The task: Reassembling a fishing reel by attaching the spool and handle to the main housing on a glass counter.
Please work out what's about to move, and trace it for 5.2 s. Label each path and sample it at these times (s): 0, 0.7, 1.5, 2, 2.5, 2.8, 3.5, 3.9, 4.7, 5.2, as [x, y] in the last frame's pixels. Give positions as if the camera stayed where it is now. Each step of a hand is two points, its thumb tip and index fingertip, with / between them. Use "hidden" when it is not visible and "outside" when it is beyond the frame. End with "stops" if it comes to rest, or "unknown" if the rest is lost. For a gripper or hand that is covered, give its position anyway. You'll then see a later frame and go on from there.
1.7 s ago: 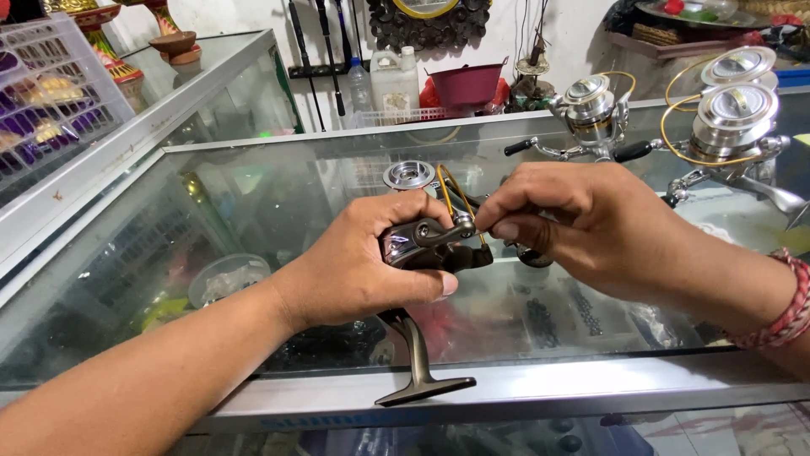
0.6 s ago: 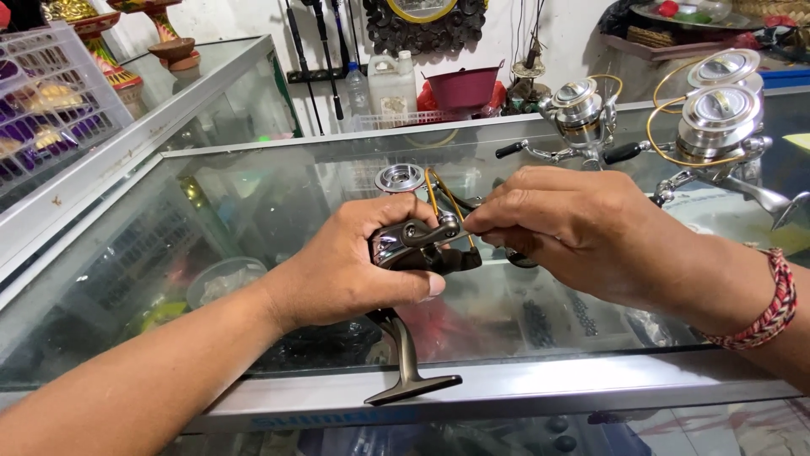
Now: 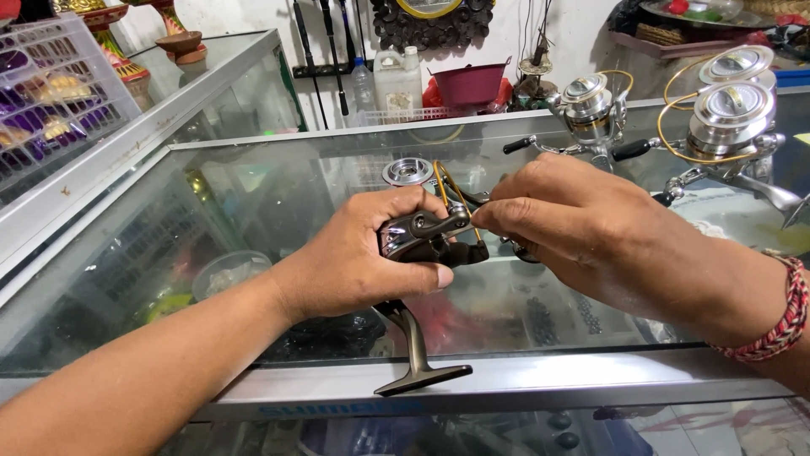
dark metallic fishing reel body: [415, 253] [415, 254] [415, 255] [414, 257] [416, 256] [426, 253] [420, 242] [420, 252] [368, 233] [390, 246]
left hand: [446, 276]/[447, 239] [446, 276]/[449, 239] [445, 278]/[444, 243] [444, 282]/[442, 245] [445, 280]/[447, 234] [455, 277]/[462, 233] [445, 280]/[463, 235] [445, 290]/[452, 239] [393, 220]/[399, 198] [420, 253]/[420, 233]
right hand: [513, 222]/[478, 220] [503, 229]/[478, 212] [511, 227]/[484, 226] [502, 228]/[480, 232] [482, 237]/[479, 230] [470, 247]/[469, 239] [526, 260]/[535, 257] [526, 244]/[518, 232] [513, 229]/[511, 217] [526, 203]/[492, 187]

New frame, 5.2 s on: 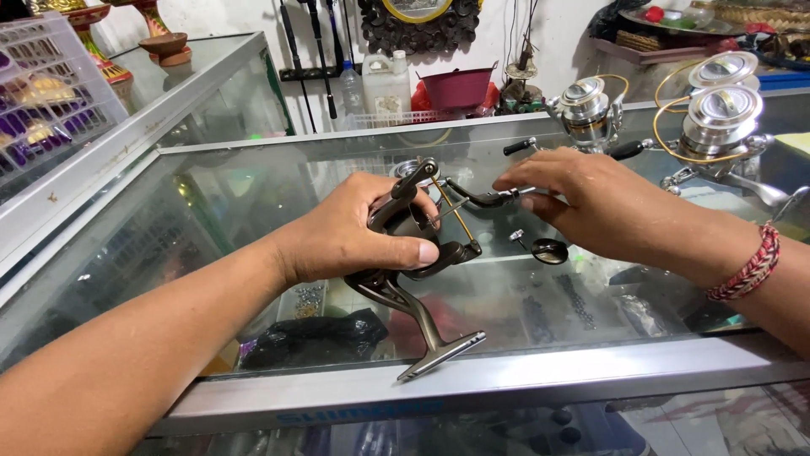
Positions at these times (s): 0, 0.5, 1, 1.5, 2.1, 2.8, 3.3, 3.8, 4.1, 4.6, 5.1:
dark metallic fishing reel body: [402, 247] [408, 252] [404, 260] [417, 258] [421, 254] [423, 243] [432, 242] [434, 245] [437, 249] [429, 264] [429, 264]
reel crank handle: [485, 199] [497, 208] [499, 214] [513, 219] stops
left hand: [434, 254]/[431, 234] [444, 244]/[439, 236] [439, 229]/[429, 233] [447, 270]/[437, 227] [449, 273]/[448, 226] [463, 267]/[440, 240] [467, 265]/[445, 246] [456, 244]/[449, 236] [434, 213]/[449, 214] [392, 163]/[396, 189] [394, 160]/[380, 165]
right hand: [530, 204]/[496, 188] [516, 220]/[505, 206] [516, 209]/[511, 197] [613, 192]/[610, 189] [644, 237]/[630, 208] [490, 246]/[474, 239] [546, 223]/[536, 215] [577, 242]/[567, 229] [581, 242]/[576, 239] [546, 270]/[541, 246] [555, 265]/[560, 242]

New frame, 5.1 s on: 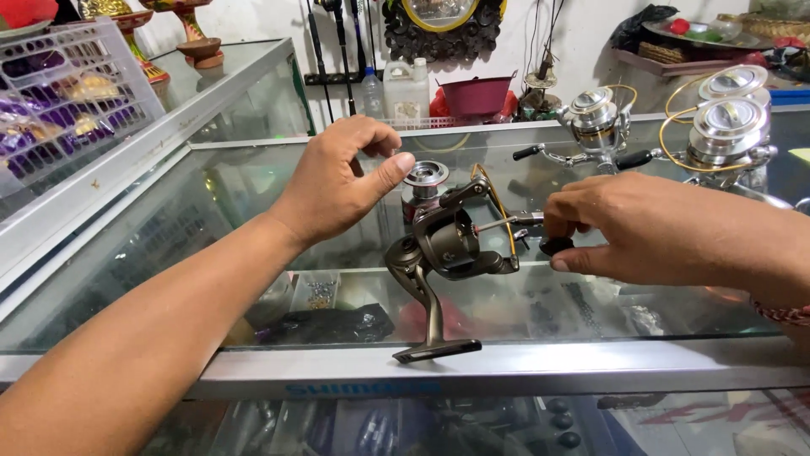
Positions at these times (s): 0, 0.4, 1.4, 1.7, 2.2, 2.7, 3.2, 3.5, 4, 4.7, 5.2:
dark metallic fishing reel body: [438, 251] [438, 251] [438, 251] [438, 251] [438, 251] [432, 266] [441, 254] [449, 253] [453, 254] [441, 252] [433, 238]
red and silver spool: [425, 189] [425, 189] [396, 104] [417, 111] [490, 190] [588, 188] [539, 216] [549, 210] [540, 210] [517, 209] [491, 214]
left hand: [409, 160]/[397, 164] [410, 171]/[422, 145] [393, 76]/[400, 60] [455, 118]/[443, 54] [480, 193]/[491, 119] [462, 260]/[474, 168] [472, 269]/[473, 249] [482, 268]/[479, 255] [489, 266]/[465, 253] [471, 259]/[464, 249] [457, 247]/[455, 237]
right hand: [561, 266]/[566, 245] [544, 234]/[556, 222] [528, 187]/[537, 178] [542, 175]/[551, 160] [453, 230]/[499, 143] [616, 218]/[592, 162] [555, 224]/[524, 195] [569, 212]/[531, 180] [553, 215]/[524, 176] [534, 230]/[510, 182] [535, 247]/[497, 175]

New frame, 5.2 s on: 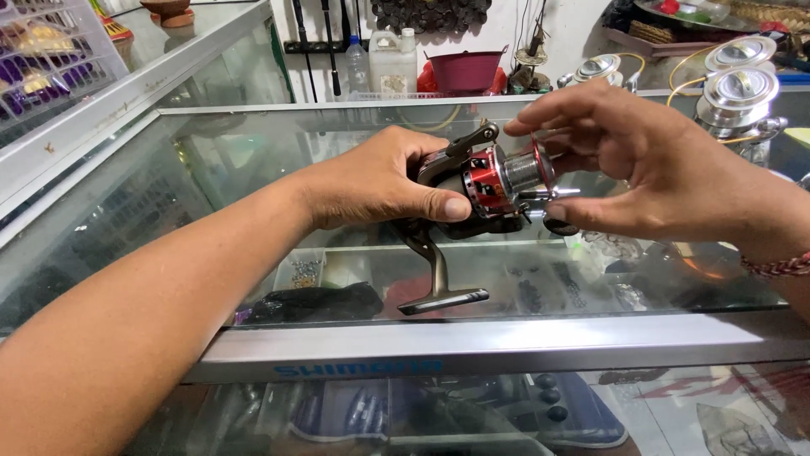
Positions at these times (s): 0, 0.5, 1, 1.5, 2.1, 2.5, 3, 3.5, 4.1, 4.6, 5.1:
dark metallic fishing reel body: [440, 203] [434, 207] [432, 204] [428, 208] [419, 209] [419, 208] [432, 211] [425, 200] stops
red and silver spool: [506, 176] [483, 190] [481, 188] [478, 190] [470, 188] [470, 186] [478, 190] [470, 182] stops
black round drag knob: [561, 227] [561, 227] [561, 227] [561, 227] [563, 222] [560, 224] [531, 171] [521, 173] stops
left hand: [473, 208]/[464, 202] [466, 241]/[484, 191] [466, 239]/[484, 191] [456, 246]/[471, 198] [449, 238]/[466, 200] [458, 224]/[482, 159] [479, 235]/[467, 185] [470, 227]/[473, 186] [473, 236]/[465, 189] [472, 236]/[463, 186] [476, 234]/[475, 183]
right hand: [553, 211]/[516, 131] [536, 223]/[509, 144] [528, 245]/[514, 157] [562, 187]/[543, 164] [571, 238]/[550, 218] [567, 244]/[532, 215] [540, 194]/[518, 154] [533, 195]/[520, 162] [524, 196]/[517, 152] [534, 201]/[515, 166] [527, 191]/[521, 156]

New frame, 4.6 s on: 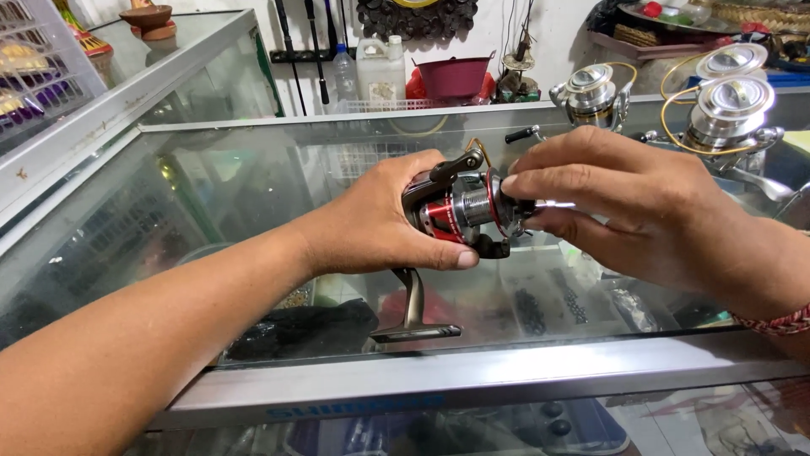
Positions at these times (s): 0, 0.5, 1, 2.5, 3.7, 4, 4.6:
left hand: [472, 261]/[461, 208] [477, 259]/[473, 204] [479, 258]/[475, 199] [478, 259]/[474, 200] [479, 259]/[474, 201] [480, 259]/[474, 199] [481, 259]/[479, 197]
right hand: [535, 223]/[515, 188] [528, 212]/[521, 177] [548, 192]/[532, 168] [526, 192]/[565, 213] [542, 205]/[530, 190] [531, 201]/[559, 221] [532, 195]/[564, 211]

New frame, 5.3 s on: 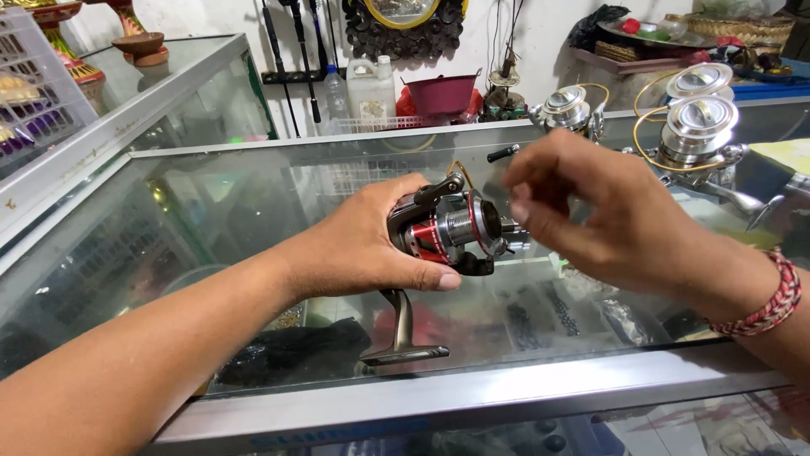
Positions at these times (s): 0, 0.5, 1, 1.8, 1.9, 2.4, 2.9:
right hand: [516, 215]/[509, 207] [506, 218]/[541, 237] [515, 229]/[498, 209] [495, 267]/[473, 198] [495, 266]/[472, 197] [478, 267]/[470, 190] [496, 226]/[507, 219]

